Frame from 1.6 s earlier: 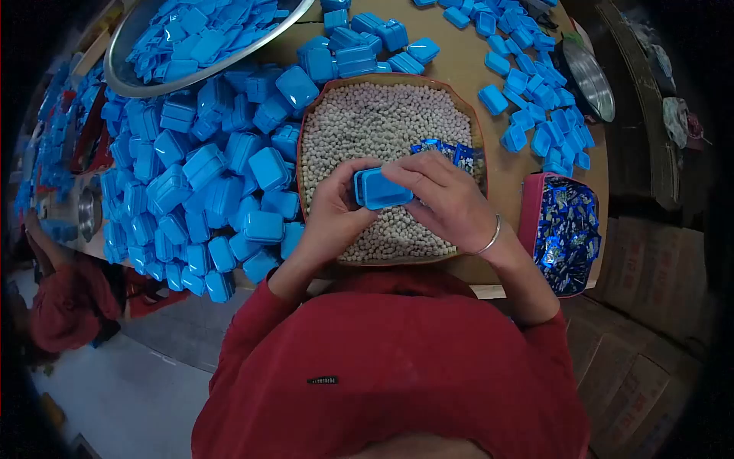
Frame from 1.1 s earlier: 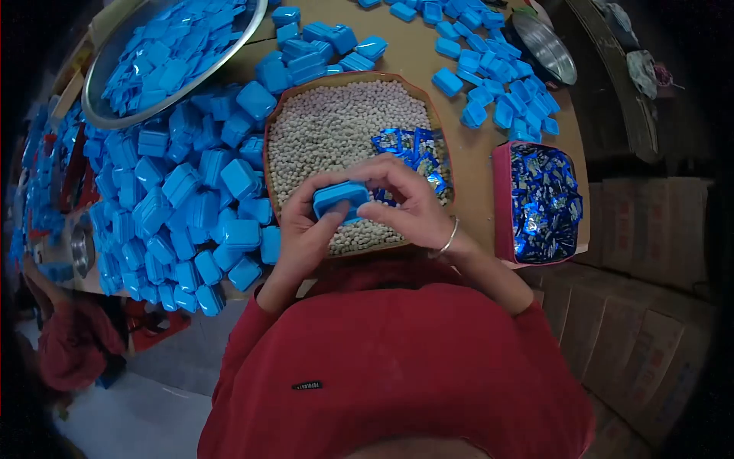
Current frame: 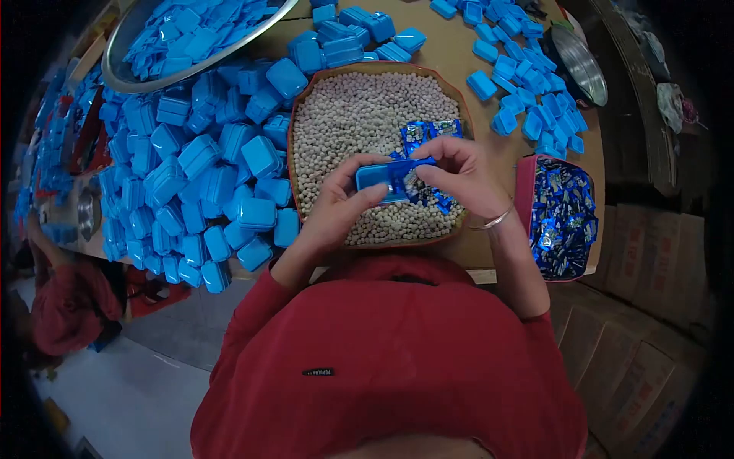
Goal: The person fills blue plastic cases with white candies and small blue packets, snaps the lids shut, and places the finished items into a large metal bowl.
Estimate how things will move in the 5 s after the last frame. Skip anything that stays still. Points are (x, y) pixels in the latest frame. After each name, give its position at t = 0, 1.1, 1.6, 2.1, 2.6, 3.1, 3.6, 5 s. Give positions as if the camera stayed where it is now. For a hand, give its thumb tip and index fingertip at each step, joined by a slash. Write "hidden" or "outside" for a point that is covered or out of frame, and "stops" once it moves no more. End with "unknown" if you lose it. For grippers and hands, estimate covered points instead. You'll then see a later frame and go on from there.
blue plastic case: (380, 185) (359, 174) (362, 170) (370, 182) (371, 182) (372, 190) (374, 176) (361, 151)
blue lid with tabs: hidden hidden (258, 6) (359, 175) (365, 175) (366, 183) (374, 182) (381, 154)
small blue foil packet: (408, 169) (347, 168) (351, 165) hidden hidden hidden hidden hidden
left hand: (384, 188)/(387, 160) (359, 176)/(355, 156) (361, 188)/(354, 145) (378, 197)/(369, 154) (374, 200)/(369, 151) (371, 209)/(369, 158) (366, 194)/(372, 148) (366, 165)/(351, 127)
right hand: (419, 172)/(415, 160) (250, 21)/(234, 21) (269, 13)/outside (389, 192)/(366, 157) (386, 194)/(369, 159) (386, 206)/(367, 168) (381, 186)/(379, 143) (391, 171)/(419, 122)

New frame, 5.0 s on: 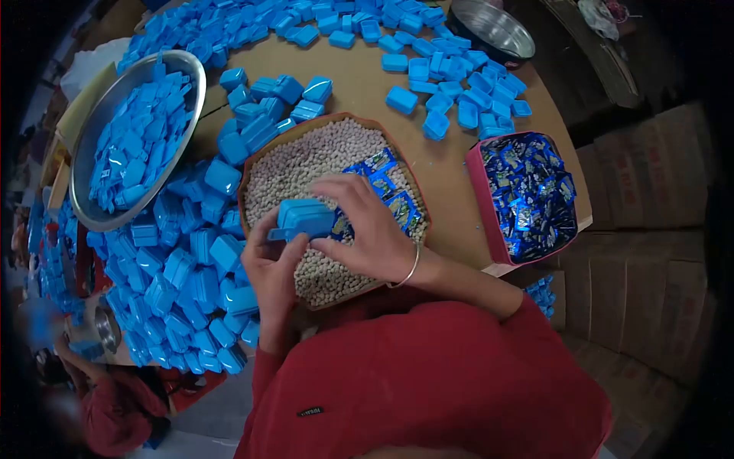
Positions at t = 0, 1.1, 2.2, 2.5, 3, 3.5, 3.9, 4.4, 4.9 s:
blue plastic case: (305, 218) (339, 236) (343, 127) (344, 104) stops
blue plastic case: hidden hidden (439, 72) (257, 159) (277, 270) (309, 261) (304, 254) (307, 258) (314, 253)
left hand: (299, 240)/(278, 210) (377, 231)/(366, 211) (397, 95)/(389, 65) (253, 164)/(254, 145) (268, 274)/(274, 251) (281, 248)/(300, 239) (275, 244)/(296, 233) (296, 249)/(308, 237) (312, 250)/(315, 236)
right hand: (321, 237)/(318, 190) (387, 230)/(393, 226) (444, 73)/(443, 62) (314, 158)/(305, 144) (335, 272)/(324, 266) (313, 276)/(296, 268) (352, 270)/(348, 269) (311, 257)/(299, 256) (396, 108)/(394, 96)

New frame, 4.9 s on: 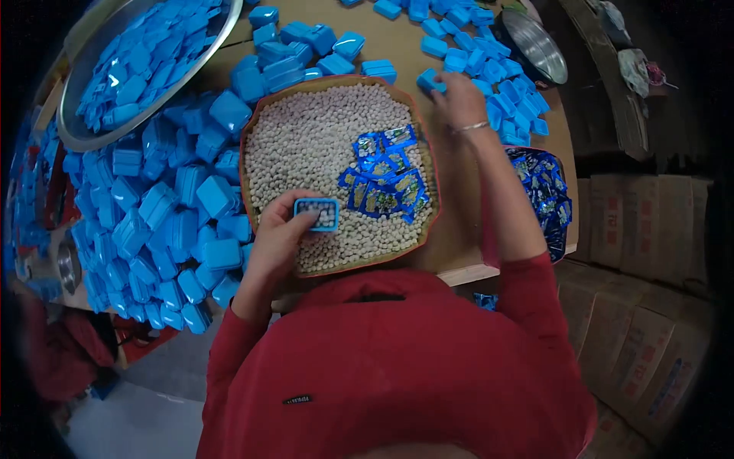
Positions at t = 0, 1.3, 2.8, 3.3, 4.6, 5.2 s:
blue plastic case: (317, 215) (317, 216) (314, 196) (347, 168) (299, 198) (318, 194)
small blue foil packet: hidden hidden (391, 156) (356, 166) (300, 196) (319, 194)
blue plastic tray: (431, 83) (421, 106) stops
blue plastic insert tray: hidden (325, 221) (314, 195) (346, 165) (299, 196) (318, 194)
left hand: (316, 211)/(322, 197) (328, 247)/(316, 197) (313, 192)/(316, 175) (339, 183)/(342, 145) (318, 205)/(306, 185) (330, 220)/(315, 169)
right hand: (433, 90)/(434, 77) (352, 230)/(343, 225) (388, 166)/(392, 152) (380, 172)/(367, 148) (125, 67)/(131, 47) (364, 168)/(367, 156)

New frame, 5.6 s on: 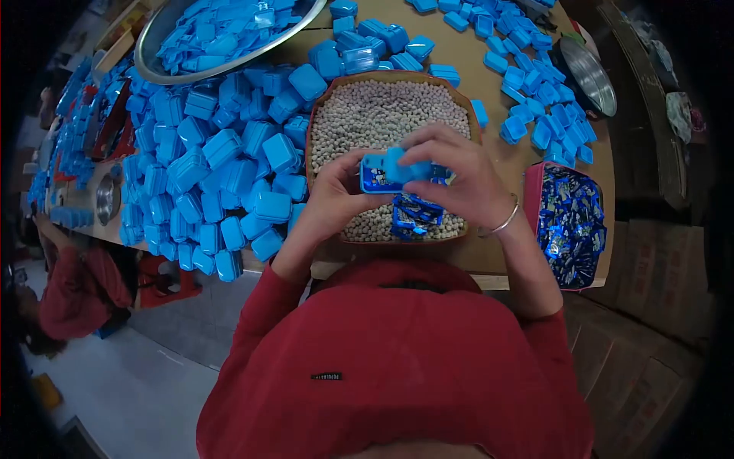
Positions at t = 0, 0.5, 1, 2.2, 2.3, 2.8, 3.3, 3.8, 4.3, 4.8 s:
blue plastic case: (384, 174) (390, 179) (384, 175) (371, 176) (372, 169) (372, 169) (404, 174) (404, 184) (387, 110) hidden
blue plastic case: hidden hidden hidden hidden hidden hidden hidden hidden (565, 139) (487, 133)
blue lid with tabs: (406, 165) (389, 176) (386, 176) (376, 177) (375, 170) hidden hidden hidden hidden hidden
left hand: (392, 199)/(387, 155) (395, 201)/(393, 158) (380, 191)/(387, 155) (394, 180)/(388, 151) (395, 174)/(391, 149) (363, 191)/(384, 146) (426, 179)/(412, 134) (443, 191)/(445, 169) (409, 100)/(398, 81) (351, 41)/(335, 30)
right hand: (413, 186)/(410, 164) (403, 198)/(396, 175) (403, 177)/(397, 149) (390, 197)/(402, 162) (386, 191)/(399, 161) (384, 200)/(378, 187) (448, 175)/(451, 167) (452, 188)/(462, 177) (570, 141)/(572, 135) (496, 145)/(495, 122)

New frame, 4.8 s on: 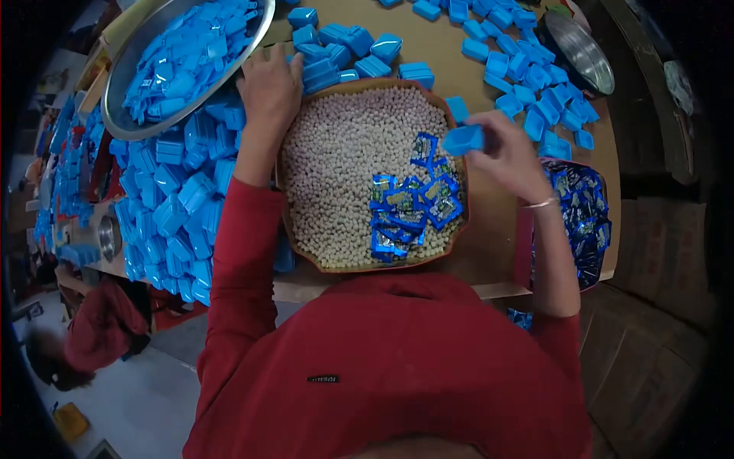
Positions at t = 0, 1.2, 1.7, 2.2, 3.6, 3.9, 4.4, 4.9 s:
blue plastic case: (464, 140) (338, 189) (340, 170) (338, 181) (342, 180) (337, 187) (340, 188) (352, 181)
blue plastic tray: (500, 125) (500, 125) (500, 125) (500, 125) (500, 125) (499, 125) (483, 173) (481, 183)
blue plastic insert tray: hidden hidden hidden hidden hidden hidden (511, 105) (472, 76)
left hand: (301, 60)/(283, 51) (329, 186)/(339, 162) (331, 181)/(336, 154) (317, 177)/(332, 163) (327, 174)/(339, 167) (339, 185)/(338, 168) (340, 183)/(342, 169) (355, 205)/(353, 163)
right hand: (475, 153)/(473, 125) (355, 203)/(345, 170) (368, 163)/(351, 159) (372, 170)/(354, 150) (385, 192)/(373, 172) (511, 133)/(509, 124) (486, 183)/(492, 172) (480, 88)/(486, 85)

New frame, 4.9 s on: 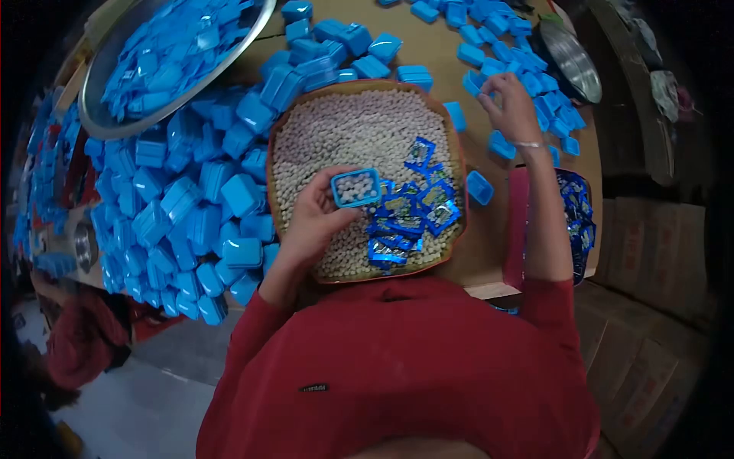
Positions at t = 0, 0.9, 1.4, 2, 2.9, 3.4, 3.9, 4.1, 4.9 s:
blue plastic case: (356, 188) (369, 217) (369, 227) (337, 213) (329, 200) (354, 195) (329, 203) (325, 204) (341, 216)
small blue foil packet: (420, 154) (420, 154) (420, 154) (383, 168) (331, 191) hidden hidden hidden hidden
small blue foil packet: hidden hidden hidden hidden (389, 205) (356, 194) (332, 199) (328, 200) (352, 218)
blue plastic insert tray: (475, 84) (375, 225) (372, 238) (337, 213) (328, 201) (353, 197) (326, 204) (322, 204) (339, 218)
left hand: (358, 214)/(356, 169) (384, 248)/(376, 198) (367, 245)/(368, 218) (337, 212)/(338, 191) (338, 199)/(333, 176) (341, 203)/(349, 168) (326, 195)/(330, 181) (331, 200)/(329, 180) (356, 238)/(346, 189)
right hand: (482, 96)/(487, 93) (396, 239)/(394, 230) (398, 238)/(410, 237) (427, 145)/(424, 139) (392, 195)/(390, 184) (377, 193)/(380, 186) (222, 41)/(227, 35) (202, 36)/(214, 17) (357, 204)/(353, 194)

